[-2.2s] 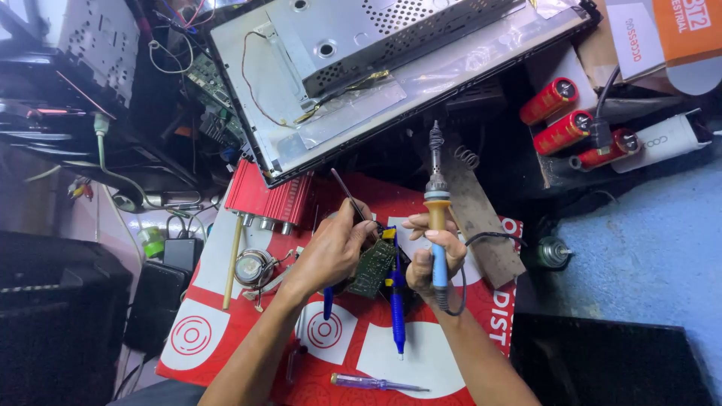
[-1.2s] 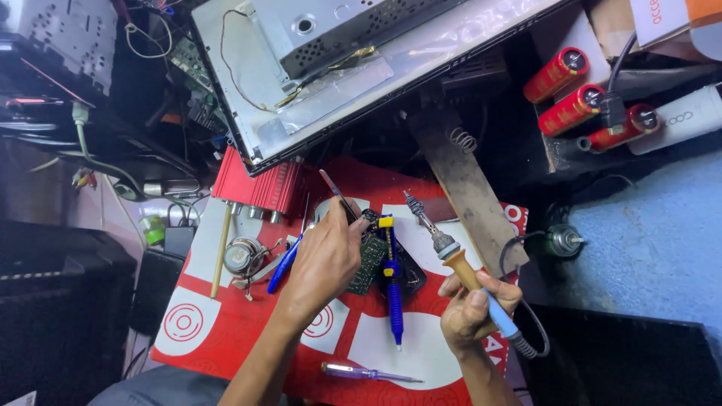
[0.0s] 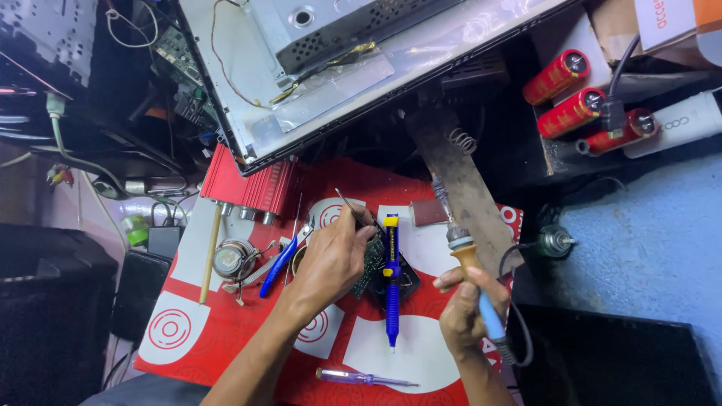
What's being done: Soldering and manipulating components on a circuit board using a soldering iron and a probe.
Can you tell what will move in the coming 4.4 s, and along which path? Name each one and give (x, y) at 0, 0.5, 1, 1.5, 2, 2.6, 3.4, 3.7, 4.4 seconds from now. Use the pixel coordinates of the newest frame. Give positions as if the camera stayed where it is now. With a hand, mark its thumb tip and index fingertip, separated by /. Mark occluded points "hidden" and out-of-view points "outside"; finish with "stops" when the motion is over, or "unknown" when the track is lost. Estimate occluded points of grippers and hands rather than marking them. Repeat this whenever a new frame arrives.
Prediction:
soldering iron with blue and tan handle: (467, 258) (413, 232) (435, 240) (449, 249) (464, 264) (466, 257) (472, 294) (473, 292) (485, 284)
metal tweezers: (351, 209) (357, 209) (356, 212) (347, 220) (344, 232) (349, 229) (345, 228) (345, 229) (347, 240)
small green circuit board: (371, 264) (377, 264) (377, 272) (377, 271) (390, 271) (396, 262) (403, 264) (404, 263) (413, 263)
left hand: (369, 228)/(367, 224) (370, 231)/(371, 225) (379, 242)/(376, 231) (380, 245)/(373, 242) (386, 258)/(385, 256) (386, 242)/(388, 245) (383, 252)/(382, 260) (383, 249)/(383, 259) (393, 255)/(389, 262)
right hand: (470, 285)/(469, 273) (355, 293)/(400, 252) (392, 272)/(427, 259) (398, 272)/(438, 271) (412, 280)/(456, 286) (410, 272)/(456, 275) (406, 292)/(459, 320) (408, 292)/(459, 318) (419, 284)/(474, 307)

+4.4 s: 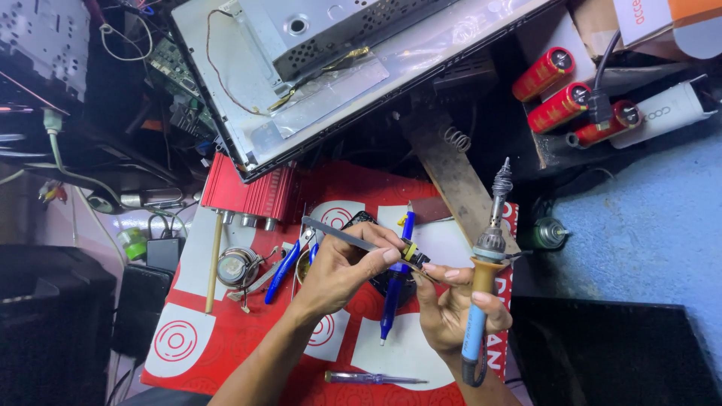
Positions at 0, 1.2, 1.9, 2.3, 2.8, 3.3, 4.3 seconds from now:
soldering iron with blue and tan handle: (485, 275) (477, 252) (470, 246) (469, 245) (470, 246) (469, 241) (489, 270)
metal tweezers: (349, 239) (352, 242) (347, 226) (351, 224) (350, 220) (352, 218) (337, 210)
small green circuit board: (414, 258) (407, 263) (395, 263) (396, 262) (397, 262) (399, 261) (389, 257)
left hand: (395, 251)/(391, 259) (402, 257)/(399, 252) (388, 235)/(398, 234) (400, 252)/(395, 237) (400, 252)/(396, 237) (393, 250)/(384, 228) (380, 240)/(372, 221)
right hand: (420, 279)/(476, 297) (420, 271)/(472, 273) (418, 265)/(462, 263) (417, 264)/(460, 262) (418, 265)/(461, 263) (419, 263)/(462, 259) (496, 316)/(492, 291)

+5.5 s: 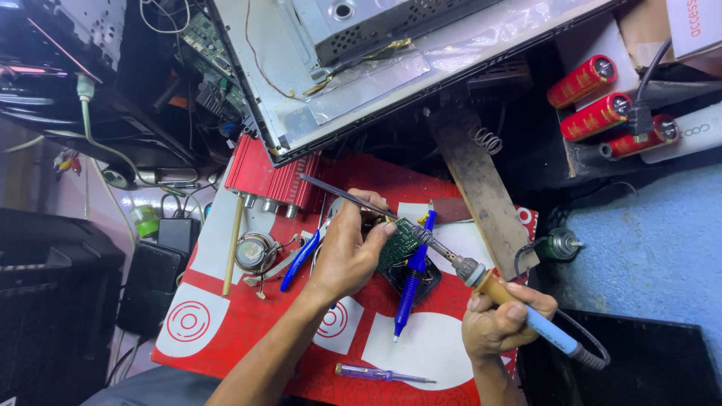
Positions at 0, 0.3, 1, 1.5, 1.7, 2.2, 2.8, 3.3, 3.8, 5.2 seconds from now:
soldering iron with blue and tan handle: (492, 288) (491, 283) (486, 282) (498, 256) (493, 250) (486, 233) (497, 231) (462, 255) (437, 274) (417, 270)
metal tweezers: (346, 196) (348, 198) (344, 194) (345, 192) (342, 192) (334, 190) (335, 191) (317, 185) (309, 184) (293, 181)
small green circuit board: (399, 242) (398, 240) (394, 240) (392, 243) (389, 243) (386, 236) (388, 236) (377, 225) (376, 218) (363, 209)
left hand: (387, 225)/(383, 207) (386, 224)/(383, 208) (384, 223)/(380, 205) (383, 224)/(380, 208) (383, 222)/(376, 204) (375, 215)/(369, 200) (377, 214)/(372, 200) (366, 202)/(356, 189) (361, 199)/(351, 186) (346, 190)/(337, 178)
right hand: (523, 306)/(511, 290) (520, 294)/(511, 285) (506, 291)/(507, 280) (523, 257)/(515, 253) (522, 243)/(511, 243) (517, 224)/(508, 228) (534, 222)/(517, 227) (457, 255)/(467, 251) (431, 285)/(443, 275) (405, 277)/(410, 271)

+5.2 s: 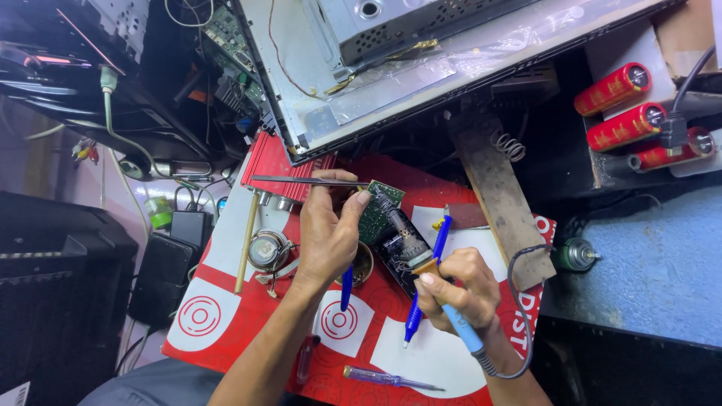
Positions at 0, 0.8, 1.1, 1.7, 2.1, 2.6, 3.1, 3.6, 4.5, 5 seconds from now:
soldering iron with blue and tan handle: (432, 277) (458, 269) (491, 243) (483, 238) (483, 237) (477, 249) (508, 237) (534, 240) (519, 241) (507, 240)
metal tweezers: (309, 182) (334, 219) (354, 231) (368, 248) (386, 262) (351, 236) (306, 227) (311, 222) (278, 246) (324, 235)
small green circuit board: (378, 212) (382, 217) (405, 235) (422, 245) (434, 245) (421, 240) (452, 248) (464, 241) (449, 243) (442, 245)
left hand: (362, 192)/(353, 180) (367, 195)/(359, 190) (396, 211)/(386, 204) (412, 223)/(404, 219) (435, 247)/(420, 230) (404, 213)/(400, 213) (352, 183)/(352, 190) (361, 183)/(359, 188) (319, 184)/(329, 181) (345, 185)/(344, 207)
right hand: (419, 285)/(425, 279) (450, 279)/(454, 273) (468, 273)/(489, 233) (439, 252)/(461, 245) (441, 245)/(467, 250) (444, 255)/(468, 265) (468, 236)/(494, 250) (497, 234)/(524, 251) (482, 236)/(514, 251) (469, 235)/(498, 250)

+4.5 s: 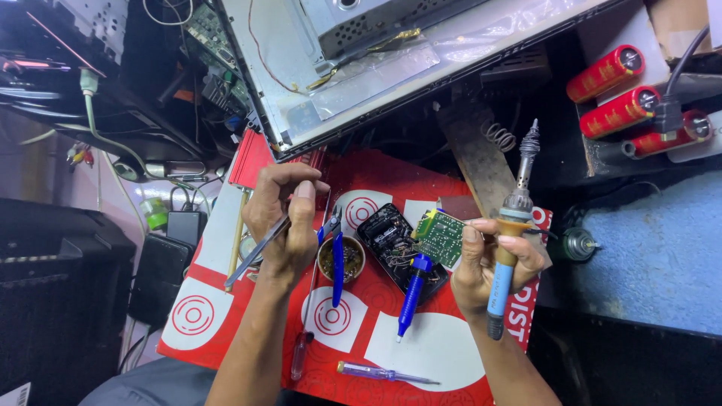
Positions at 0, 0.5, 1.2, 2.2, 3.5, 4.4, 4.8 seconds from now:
soldering iron with blue and tan handle: (511, 233) (499, 232) (494, 231) (492, 228) (491, 238) (497, 241) (490, 233)
metal tweezers: (264, 245) (312, 233) (368, 235) (338, 236) (370, 226) hidden hidden
small green circuit board: (441, 237) (433, 239) (429, 243) (427, 244) (418, 229) (429, 237) (432, 236)
left hand: (303, 182)/(314, 178) (332, 181)/(333, 203) (373, 200)/(349, 184) (351, 183)/(352, 172) (398, 242)/(407, 211) (408, 253)/(408, 230) (428, 282)/(411, 238)
right hand: (474, 229)/(506, 244) (461, 228)/(489, 243) (458, 229)/(483, 240) (459, 228)/(485, 237) (458, 237)/(484, 245) (438, 255)/(489, 249) (423, 258)/(484, 244)

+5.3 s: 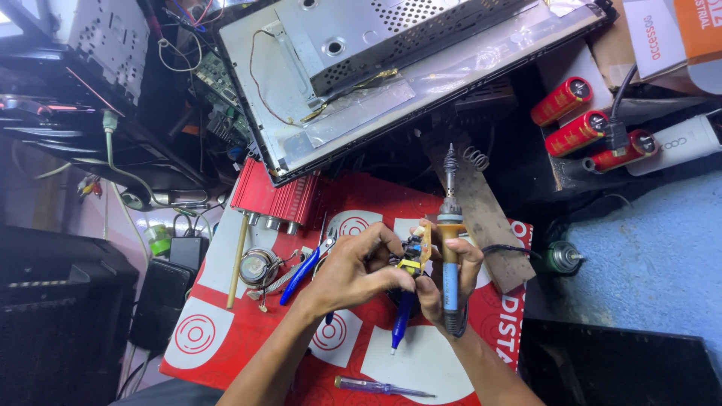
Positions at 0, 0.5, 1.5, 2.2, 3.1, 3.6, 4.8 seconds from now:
soldering iron with blue and tan handle: (450, 237) (434, 244) (433, 244) (434, 241) (428, 245) (439, 246) (441, 250)
metal tweezers: hidden (372, 238) (367, 227) (374, 228) (373, 229) (374, 230) (369, 212)
small green circuit board: (415, 253) (408, 262) stops
left hand: (415, 286)/(401, 258) (401, 257)/(399, 260) (393, 249)/(386, 257) (393, 253)/(391, 258) (396, 253)/(399, 256) (396, 255)/(389, 257) (388, 238)/(387, 244)
right hand: (416, 277)/(447, 248) (418, 287)/(434, 254) (395, 281)/(425, 252) (402, 278)/(427, 250) (420, 280)/(428, 254) (400, 278)/(433, 255) (388, 289)/(433, 260)

